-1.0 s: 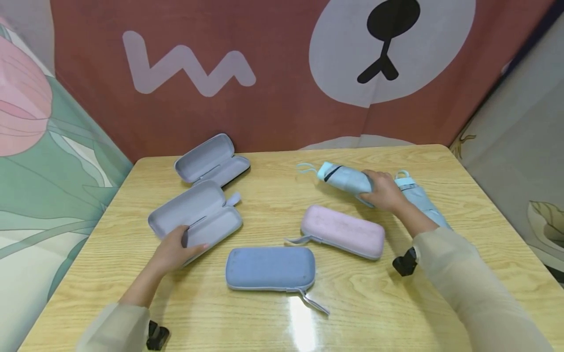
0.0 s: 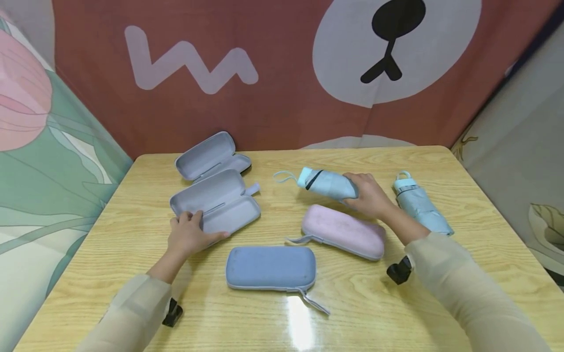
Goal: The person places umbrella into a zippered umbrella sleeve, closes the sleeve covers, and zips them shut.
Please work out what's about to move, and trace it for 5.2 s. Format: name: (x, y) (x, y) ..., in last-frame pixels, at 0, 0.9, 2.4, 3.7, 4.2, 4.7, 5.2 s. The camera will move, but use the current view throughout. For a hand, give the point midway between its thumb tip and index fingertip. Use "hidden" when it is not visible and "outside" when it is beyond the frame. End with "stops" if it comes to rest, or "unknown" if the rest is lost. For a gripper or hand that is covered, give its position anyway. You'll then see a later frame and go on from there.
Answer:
mint green zippered case with grey lining: (216, 205) (241, 201) (263, 194) stops
light blue folded umbrella with dark stripe: (332, 186) (313, 193) (283, 200) (267, 204) stops
left hand: (214, 222) (226, 218) (248, 210) stops
right hand: (346, 188) (328, 192) (298, 195) (283, 201) (279, 204) (279, 204) (292, 188)

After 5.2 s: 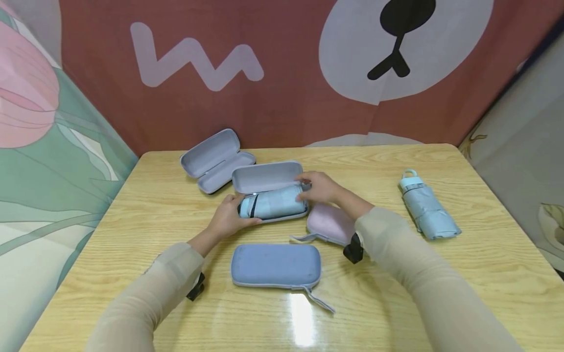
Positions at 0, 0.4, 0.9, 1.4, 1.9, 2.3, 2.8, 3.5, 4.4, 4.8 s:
mint green zippered case with grey lining: (271, 193) (270, 193) (269, 194) (270, 196) (270, 200) (270, 203) (271, 204) (271, 205) (270, 211) (269, 213)
left hand: (255, 205) (253, 203) (234, 182) (232, 181) (234, 189) (235, 193) (240, 197) (245, 202) (251, 201) (251, 207)
right hand: (297, 186) (302, 167) (299, 165) (300, 169) (299, 177) (295, 182) (293, 185) (290, 190) (287, 193) (281, 197)

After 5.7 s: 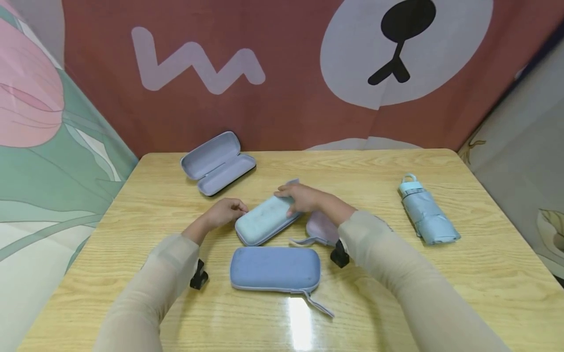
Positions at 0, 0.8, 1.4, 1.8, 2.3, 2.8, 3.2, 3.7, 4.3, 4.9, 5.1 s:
mint green zippered case with grey lining: (269, 217) (268, 215) (268, 213) (269, 212) (272, 212) (272, 209) (272, 206) (272, 205) (274, 203) stops
left hand: (248, 213) (241, 213) (234, 213) (235, 212) (236, 208) (233, 215) (234, 217) (239, 223) (254, 217) (252, 204) (253, 199)

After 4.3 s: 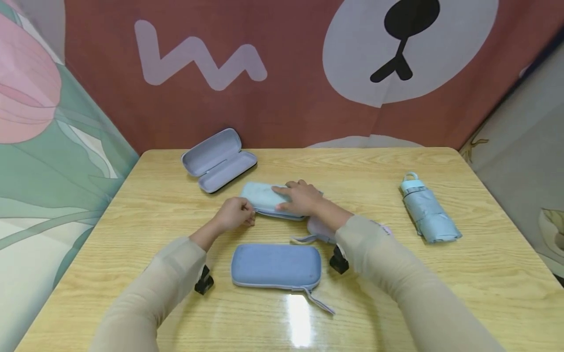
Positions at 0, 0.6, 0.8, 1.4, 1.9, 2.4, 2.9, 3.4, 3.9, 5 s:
mint green zippered case with grey lining: (275, 200) (276, 199) (276, 199) (277, 198) (278, 198) (277, 196) (277, 196) (277, 195) (277, 195) (265, 209)
left hand: (255, 214) (253, 202) (254, 197) (260, 208) (260, 204) (262, 195) (260, 197) (244, 212) (245, 214) (228, 215)

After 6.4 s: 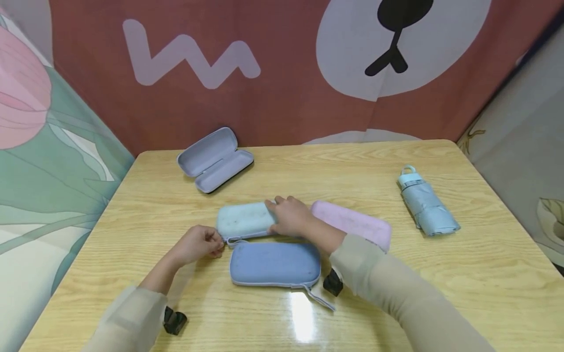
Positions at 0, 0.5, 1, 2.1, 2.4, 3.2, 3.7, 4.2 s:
dark zippered case with grey lining: (215, 160) (215, 160) (215, 160) (215, 160) (214, 160) (215, 160) (219, 161) (232, 164)
light blue folded umbrella: (427, 203) (427, 203) (427, 203) (425, 204) (422, 203) (420, 203) (420, 203) (411, 198)
left hand: (223, 247) (218, 238) (216, 208) (209, 182) (208, 179) (208, 180) (210, 182) (219, 182)
right hand: (267, 216) (289, 206) (333, 191) (415, 199) (421, 201) (422, 199) (423, 199) (416, 195)

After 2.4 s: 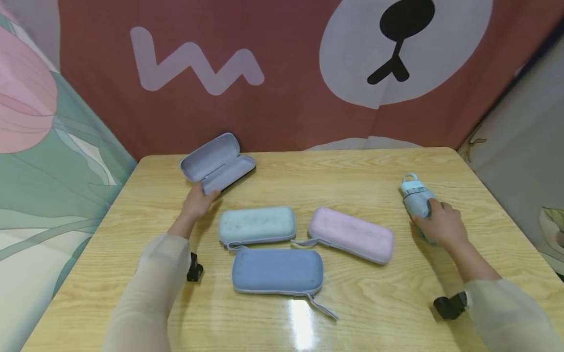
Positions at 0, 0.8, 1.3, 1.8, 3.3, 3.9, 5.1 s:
dark zippered case with grey lining: (218, 165) (218, 165) (222, 167) (236, 170) (266, 172) (277, 174) (285, 176)
light blue folded umbrella: (426, 210) (424, 210) (423, 210) (414, 205) (359, 194) (345, 194) (331, 188)
left hand: (210, 185) (211, 186) (212, 187) (221, 188) (251, 188) (259, 190) (268, 190)
right hand: (424, 208) (425, 206) (426, 206) (419, 202) (362, 193) (348, 194) (333, 189)

